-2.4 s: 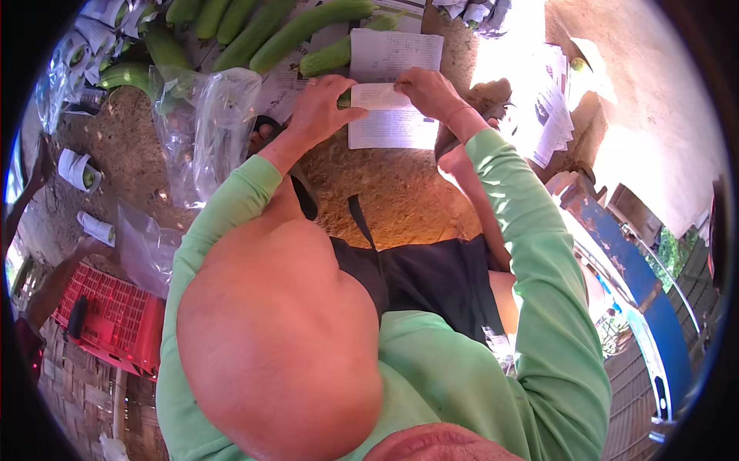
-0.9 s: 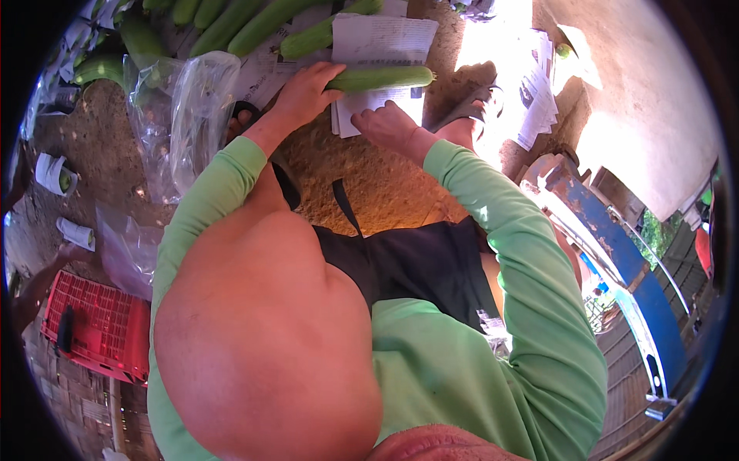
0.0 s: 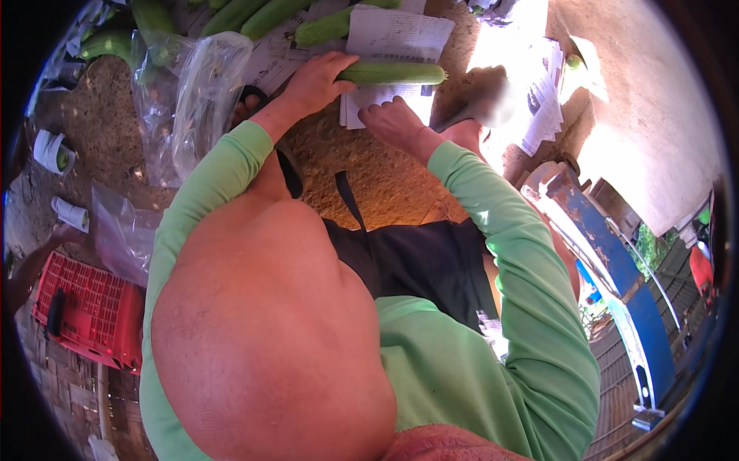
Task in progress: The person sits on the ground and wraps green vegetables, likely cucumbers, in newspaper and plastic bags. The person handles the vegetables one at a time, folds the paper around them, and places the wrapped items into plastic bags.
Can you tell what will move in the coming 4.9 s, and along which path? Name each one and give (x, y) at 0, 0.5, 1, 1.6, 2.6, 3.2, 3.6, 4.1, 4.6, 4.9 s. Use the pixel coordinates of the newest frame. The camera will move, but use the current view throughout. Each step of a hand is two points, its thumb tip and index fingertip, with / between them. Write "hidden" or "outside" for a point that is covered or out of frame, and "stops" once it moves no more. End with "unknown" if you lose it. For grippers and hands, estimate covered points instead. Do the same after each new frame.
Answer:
green gourd: (390, 74) (390, 73) (388, 75) (394, 90) (402, 67) (345, 116) (265, 52) (222, 100) (197, 149) (172, 141)
clear plastic bag: (188, 104) (188, 104) (188, 104) (188, 104) (188, 104) (188, 104) (188, 104) (188, 104) (183, 106) (194, 81)
newspaper sheet: (395, 52) (394, 50) (392, 50) (396, 59) (392, 44) (346, 116) (270, 43) (227, 100) (201, 150) (172, 141)
left hand: (350, 85)/(356, 56) (350, 85)/(356, 56) (349, 86)/(355, 57) (354, 92)/(357, 72) (363, 77)/(372, 54) (342, 145)/(347, 109) (301, 83)/(286, 50) (218, 122)/(180, 112) (177, 152)/(167, 140) (198, 163)/(158, 169)
right hand: (374, 123)/(375, 120) (372, 125)/(372, 123) (375, 127)/(374, 124) (380, 111)/(376, 105) (379, 84)/(371, 64) (365, 119)/(363, 103) (319, 65)/outside (268, 120)/(268, 83) (246, 156)/(241, 131) (205, 157)/(203, 140)

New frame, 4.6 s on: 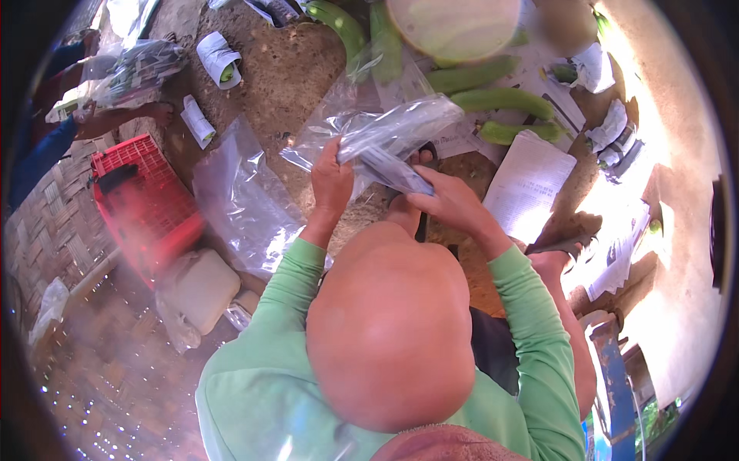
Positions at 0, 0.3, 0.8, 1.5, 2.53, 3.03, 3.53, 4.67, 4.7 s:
green gourd: (387, 167) (351, 142) (332, 143) (334, 146) (334, 146) hidden hidden hidden hidden
long green gourd: (503, 99) (503, 99) (503, 99) (503, 99) (498, 99) (604, 150) (537, 177) (520, 190) (520, 192)
clear plastic bag: (369, 121) (387, 108) (375, 106) (396, 113) stops
newspaper sheet: (389, 169) (351, 142) (334, 146) (336, 148) (336, 148) hidden hidden hidden hidden
left hand: (348, 153)/(344, 137) (356, 172)/(320, 153) (355, 188)/(346, 170) (78, 281)/(47, 242) (465, 267)/(483, 248) (518, 205)/(517, 161) (504, 202)/(507, 170) (482, 194)/(490, 170) (483, 195)/(491, 170)
right hand: (413, 196)/(412, 174) (367, 173)/(367, 158) (378, 186)/(375, 176) (537, 150)/(538, 130) (508, 102)/(503, 82) (580, 151)/(582, 135) (560, 194)/(557, 189) (533, 228)/(530, 224) (533, 228)/(530, 224)

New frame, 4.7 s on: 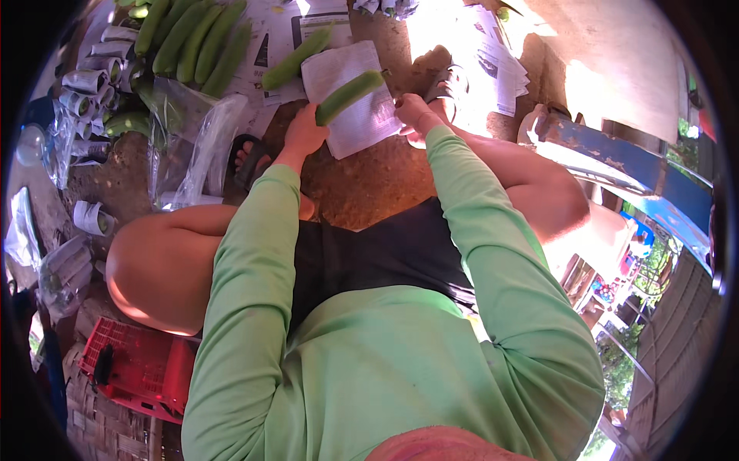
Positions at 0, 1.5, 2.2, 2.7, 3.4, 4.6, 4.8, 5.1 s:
long green gourd: (349, 97) (352, 88) (364, 77) (355, 73) outside (211, 188) (204, 184) (182, 185)
clear plastic bag: (194, 143) (194, 143) (194, 143) (194, 143) (194, 143) (187, 149) (189, 150) (176, 143)
newspaper sheet: (352, 101) (352, 88) (364, 77) (355, 74) outside (206, 189) (200, 185) (181, 186)
left hand: (326, 129)/(318, 107) (343, 98)/(333, 95) (361, 88)/(354, 49) (339, 107)/(329, 70) (165, 43)/(168, 24) (211, 198)/(200, 189) (218, 198)/(202, 190) (197, 186)/(174, 186)
right hand: (396, 112)/(392, 112) (366, 87)/(369, 72) (386, 84)/(379, 82) (382, 90)/(370, 59) (210, 30)/outside (221, 185)/(219, 179) (227, 191)/(224, 189) (308, 103)/(309, 95)

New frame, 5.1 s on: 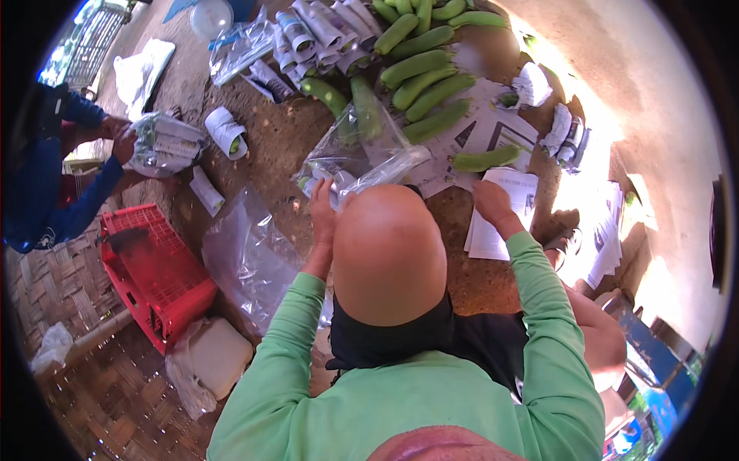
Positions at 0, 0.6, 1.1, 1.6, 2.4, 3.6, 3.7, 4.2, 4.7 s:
curved green gourd: (331, 97) (326, 98) (301, 87) (333, 3) (485, 202) (498, 213) (494, 212) (485, 217) (470, 207)
newspaper sheet: (326, 180) (339, 186) stops
left hand: (352, 195)/(330, 179) (337, 99)/(329, 104) (319, 95)/(306, 83) (337, 34)/outside (472, 236)/(470, 195) (473, 224)/(483, 200) (469, 221)/(478, 198) (475, 235)/(486, 230) (442, 254)/(452, 243)
right hand: (469, 197)/(471, 191) (478, 235)/(488, 203) (479, 227)/(485, 199) (490, 210)/(491, 204) (500, 231)/(510, 227) (509, 232)/(515, 224) (514, 227)/(529, 210) (493, 217)/(493, 212) (496, 218)/(493, 210)

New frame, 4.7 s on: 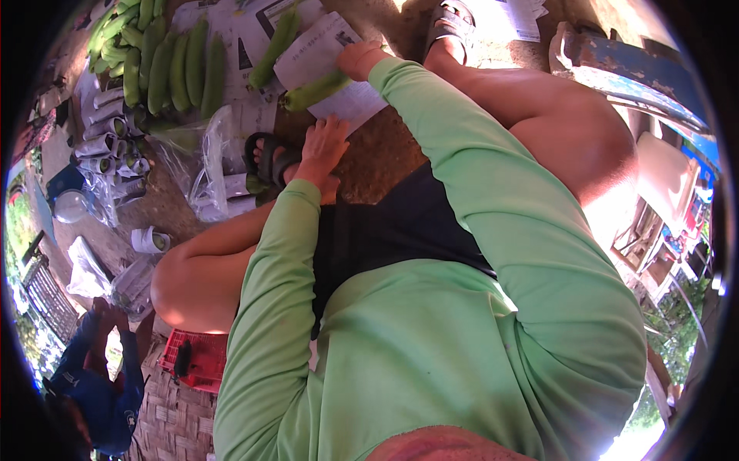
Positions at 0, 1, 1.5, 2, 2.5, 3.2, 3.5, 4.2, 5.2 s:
curved green gourd: (320, 89) (338, 80) (338, 74) (327, 63) (331, 60) (331, 58) (320, 64) (318, 75) (320, 61)
newspaper sheet: (329, 71) (334, 80) (329, 75) (344, 78) (348, 76) (345, 75) (339, 79) (336, 77) (333, 81)
left hand: (346, 144)/(343, 128) (350, 125)/(348, 122) (334, 92)/(324, 74) (333, 97)/(316, 77) (335, 95)/(319, 74) (336, 95)/(318, 74) (331, 94)/(313, 74) (361, 110)/(358, 102) (328, 93)/(308, 82)
right hand: (356, 69)/(350, 65) (368, 72)/(353, 65) (357, 60)/(342, 52) (389, 87)/(405, 73) (399, 76)/(405, 73) (398, 79)/(408, 71) (395, 84)/(396, 87) (387, 72)/(391, 74) (366, 93)/(368, 96)

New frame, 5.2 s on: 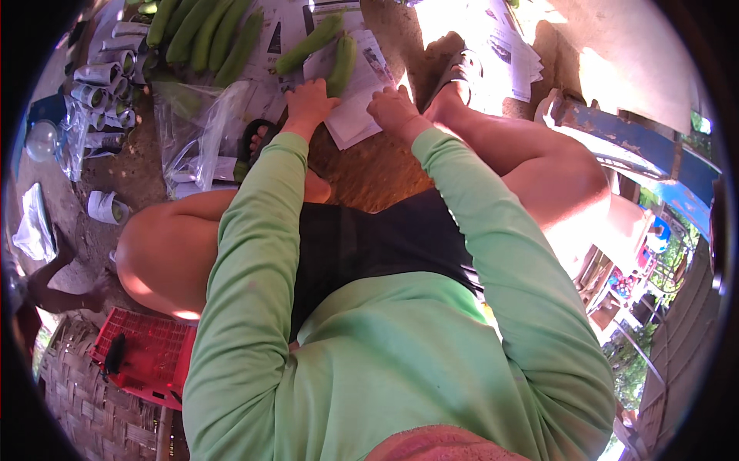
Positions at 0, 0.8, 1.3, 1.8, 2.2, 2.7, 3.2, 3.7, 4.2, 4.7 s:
curved green gourd: (339, 71) (350, 98) (351, 99) (354, 96) (372, 57) (349, 103) (279, 55) (268, 96) (206, 147) (200, 146)
newspaper sheet: (356, 90) (348, 108) (350, 103) (354, 96) (373, 57) (349, 103) (279, 55) (260, 97) (203, 147) (201, 146)
left hand: (337, 103)/(321, 88) (355, 101)/(351, 99) (345, 99)/(340, 102) (357, 102)/(354, 70) (379, 71)/(365, 19) (331, 134)/(335, 56) (242, 96)/(251, 36) (189, 130)/(166, 119) (217, 167)/(209, 160) (224, 167)/(213, 166)
right hand: (375, 112)/(374, 116) (365, 96)/(361, 95) (359, 98)/(351, 93) (367, 105)/(359, 91) (397, 72)/(375, 43) (377, 123)/(378, 103) (321, 95)/(292, 69) (284, 106)/(300, 108) (228, 151)/(237, 152) (227, 150)/(225, 144)

